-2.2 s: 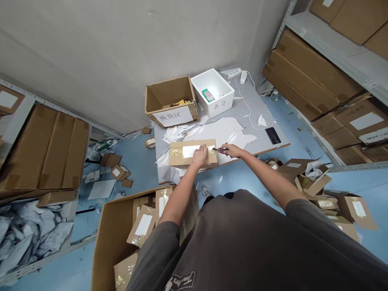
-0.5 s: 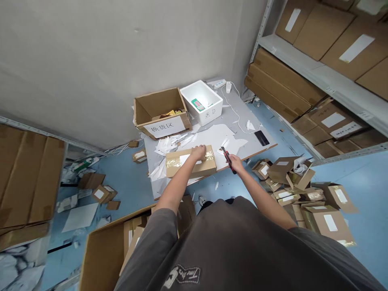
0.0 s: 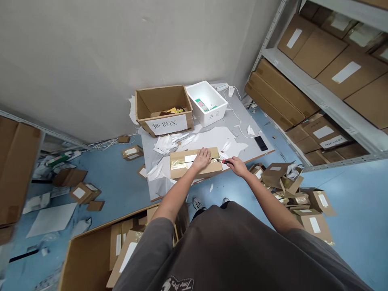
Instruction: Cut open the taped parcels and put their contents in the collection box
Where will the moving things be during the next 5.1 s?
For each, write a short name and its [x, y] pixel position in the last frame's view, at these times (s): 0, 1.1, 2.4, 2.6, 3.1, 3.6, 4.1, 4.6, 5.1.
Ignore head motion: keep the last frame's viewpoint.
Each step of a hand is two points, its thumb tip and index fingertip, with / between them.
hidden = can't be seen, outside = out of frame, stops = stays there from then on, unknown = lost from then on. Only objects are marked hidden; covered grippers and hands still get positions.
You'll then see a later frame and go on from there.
red and black utility knife: [226, 162] [224, 151] [214, 145] [213, 160] [202, 145] [222, 157] [217, 157] [222, 159] [229, 163]
left hand: [210, 158]/[210, 152] [209, 159]/[208, 153] [198, 164]/[188, 160] [196, 168]/[187, 164] [198, 176]/[197, 162] [204, 173]/[201, 158] [204, 172]/[201, 157] [204, 173]/[201, 154] [201, 160]/[202, 150]
right hand: [227, 164]/[225, 161] [225, 154]/[221, 152] [208, 149]/[212, 149] [207, 164]/[213, 163] [199, 150]/[203, 145] [220, 157]/[221, 156] [217, 158]/[216, 159] [216, 162]/[220, 164] [226, 160]/[226, 164]

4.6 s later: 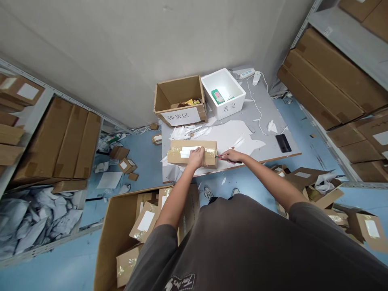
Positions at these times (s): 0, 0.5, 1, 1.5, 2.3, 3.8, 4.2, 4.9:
red and black utility knife: [224, 157] [231, 162] [229, 162] [228, 163] [227, 157] [234, 155] [245, 150] [244, 149]
left hand: [205, 167]/[205, 149] [204, 154]/[207, 144] [204, 153]/[208, 144] [204, 154]/[207, 146] [206, 154]/[209, 145] [205, 152]/[204, 148] [201, 159]/[199, 150] [210, 152]/[202, 148]
right hand: [217, 159]/[222, 161] [228, 158]/[229, 162] [225, 159]/[226, 162] [225, 158]/[226, 161] [225, 158]/[223, 158] [231, 149]/[235, 152] [243, 145]/[244, 147] [243, 146]/[244, 146]

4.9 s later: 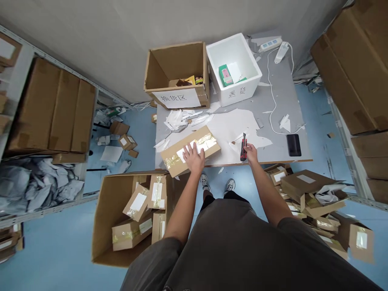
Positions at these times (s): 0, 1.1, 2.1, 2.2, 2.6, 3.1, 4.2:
taped cardboard parcel with white labels: [191, 151] [198, 150] [197, 151] [197, 151] [195, 148] [192, 152] [169, 157]
red and black utility knife: [244, 149] [216, 151] [214, 162] [214, 162] [197, 156] [215, 156] [184, 173]
left hand: [203, 149]/[195, 142] [192, 168]/[187, 156] [199, 179]/[187, 157] [199, 178]/[187, 157] [190, 174]/[186, 159] unknown
right hand: [243, 145]/[245, 145] [211, 147]/[220, 146] [205, 162]/[214, 159] [204, 162]/[214, 159] [187, 161]/[197, 155] [207, 153]/[212, 156] [176, 165]/[182, 166]

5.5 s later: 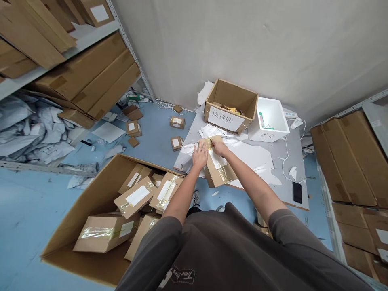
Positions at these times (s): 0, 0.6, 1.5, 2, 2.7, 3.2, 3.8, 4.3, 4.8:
red and black utility knife: [213, 144] [227, 175] [240, 187] [250, 183] [245, 182] [250, 162] [248, 167] [252, 173] [253, 169]
left hand: [207, 151]/[205, 143] [206, 151]/[204, 143] [212, 166]/[222, 160] [216, 177]/[226, 170] [219, 178]/[227, 173] [236, 183]/[237, 170] [231, 183]/[234, 168] [231, 180]/[236, 166] [232, 177]/[237, 162]
right hand: [210, 151]/[210, 142] [229, 181]/[224, 173] [242, 192]/[238, 180] [250, 185]/[250, 174] [245, 180]/[248, 173] [244, 166]/[252, 157] [242, 167]/[249, 160] [254, 167]/[251, 164] [256, 170]/[252, 169]

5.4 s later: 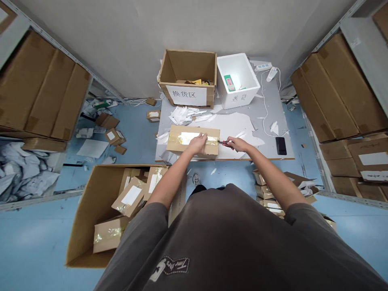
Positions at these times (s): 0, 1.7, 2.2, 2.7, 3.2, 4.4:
red and black utility knife: [227, 144] [223, 137] [222, 139] [222, 143] [226, 146] [233, 142]
left hand: [203, 156]/[208, 135] [204, 139]/[202, 138] [205, 141]/[206, 133] [208, 141]/[209, 135] [209, 140]/[210, 136] [210, 142]/[210, 139]
right hand: [226, 143]/[226, 144] [212, 136]/[221, 135] [215, 136]/[223, 138] [212, 145]/[220, 142] [227, 143]/[224, 143] [234, 141]/[233, 141]

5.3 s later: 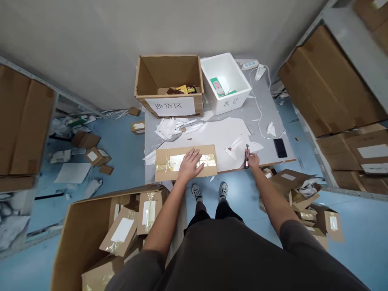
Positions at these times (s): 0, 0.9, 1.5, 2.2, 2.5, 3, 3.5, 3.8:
taped cardboard parcel with white labels: [186, 162] [187, 164] [181, 162] [178, 158] [178, 159] [179, 158] [175, 163] [174, 164]
left hand: [203, 164]/[203, 156] [198, 162]/[198, 156] [175, 161]/[163, 154] [168, 165]/[162, 158] [169, 165]/[163, 157] [171, 161]/[164, 153] [162, 142]/[163, 137] [161, 140]/[162, 139]

